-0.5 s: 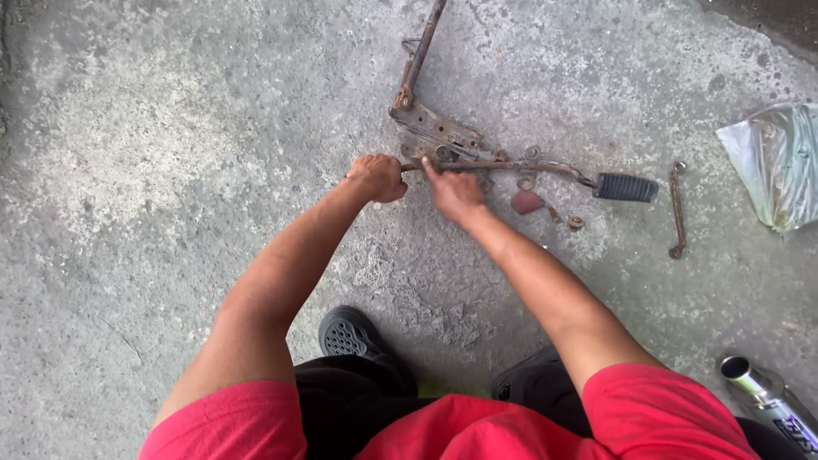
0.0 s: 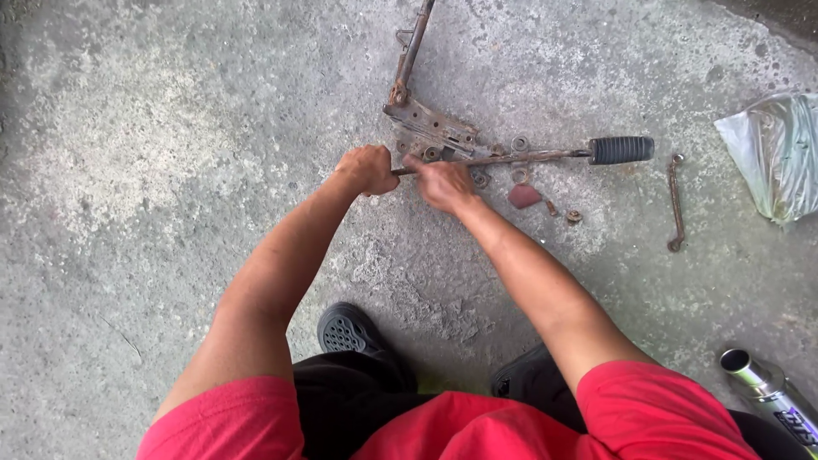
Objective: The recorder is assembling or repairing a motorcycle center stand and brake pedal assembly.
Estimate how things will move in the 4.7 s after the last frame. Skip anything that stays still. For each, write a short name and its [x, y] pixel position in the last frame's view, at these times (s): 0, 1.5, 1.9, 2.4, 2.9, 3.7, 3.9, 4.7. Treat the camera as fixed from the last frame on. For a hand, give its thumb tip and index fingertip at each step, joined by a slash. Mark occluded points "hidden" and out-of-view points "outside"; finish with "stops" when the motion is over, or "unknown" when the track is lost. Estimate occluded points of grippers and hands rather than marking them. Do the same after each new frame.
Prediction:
rusty footrest bar with rubber pegs: [492, 160] [464, 103] [469, 120] [462, 124] [459, 126] [461, 114] [467, 118] [461, 106]
folded reddish sandpaper strip: hidden hidden [416, 118] [444, 117] [504, 67] [481, 68] [738, 41] [471, 80]
left hand: [391, 178]/[376, 183] [373, 165]/[359, 163] [369, 156]/[364, 157] [367, 160]/[364, 160] [377, 159]/[368, 154] [371, 165]/[368, 152] [372, 168]/[369, 156] [382, 161]/[372, 151]
right hand: [424, 181]/[406, 165] [445, 134]/[452, 108] [429, 141]/[426, 121] [445, 141]/[452, 124] [491, 94]/[493, 92] [469, 86]/[473, 93] [552, 66]/[531, 68] [467, 80]/[470, 60]

